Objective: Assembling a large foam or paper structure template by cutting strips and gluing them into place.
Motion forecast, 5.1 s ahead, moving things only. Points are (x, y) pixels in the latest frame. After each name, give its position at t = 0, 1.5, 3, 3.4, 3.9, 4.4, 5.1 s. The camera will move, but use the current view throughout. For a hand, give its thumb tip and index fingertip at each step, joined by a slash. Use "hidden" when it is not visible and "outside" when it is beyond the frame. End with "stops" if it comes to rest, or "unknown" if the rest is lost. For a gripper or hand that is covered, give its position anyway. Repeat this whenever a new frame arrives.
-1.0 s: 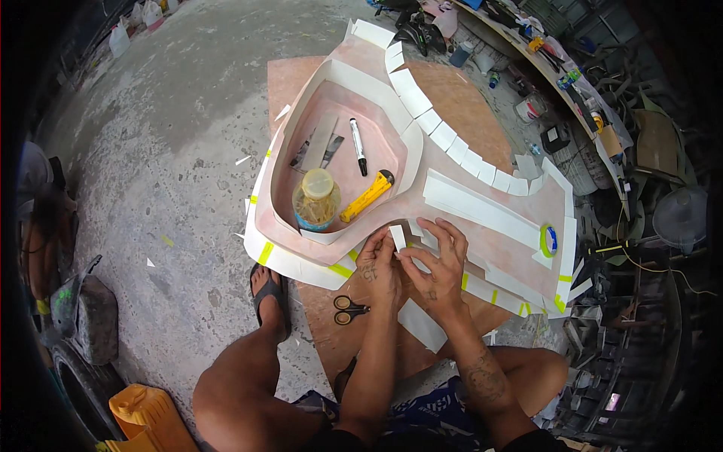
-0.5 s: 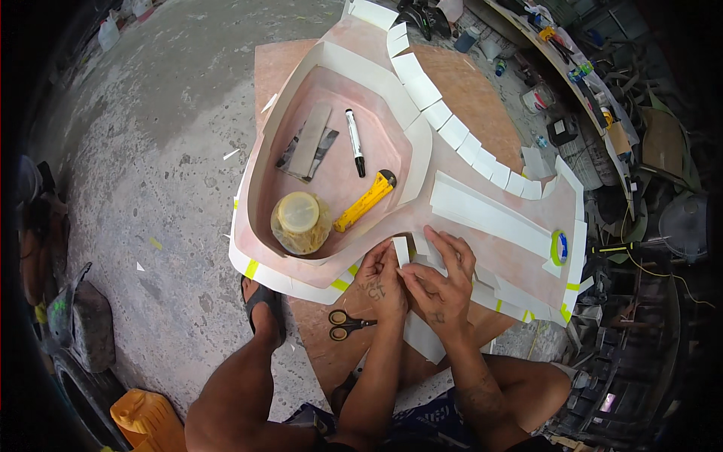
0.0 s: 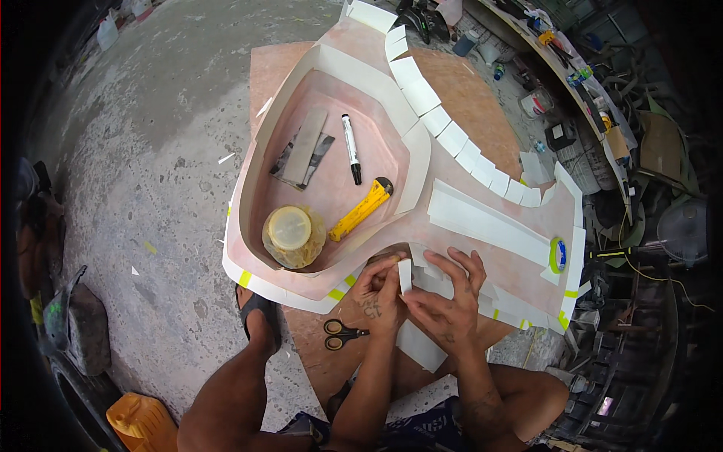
small white paper strip: (404, 275) (409, 258) stops
left hand: (395, 265)/(392, 258) (400, 254)/(399, 247) stops
right hand: (413, 298)/(417, 295) (411, 285)/(417, 277) (415, 282)/(418, 275) (415, 281)/(419, 276) (412, 280)/(416, 276) (417, 278)/(418, 271) (415, 274)/(411, 246)

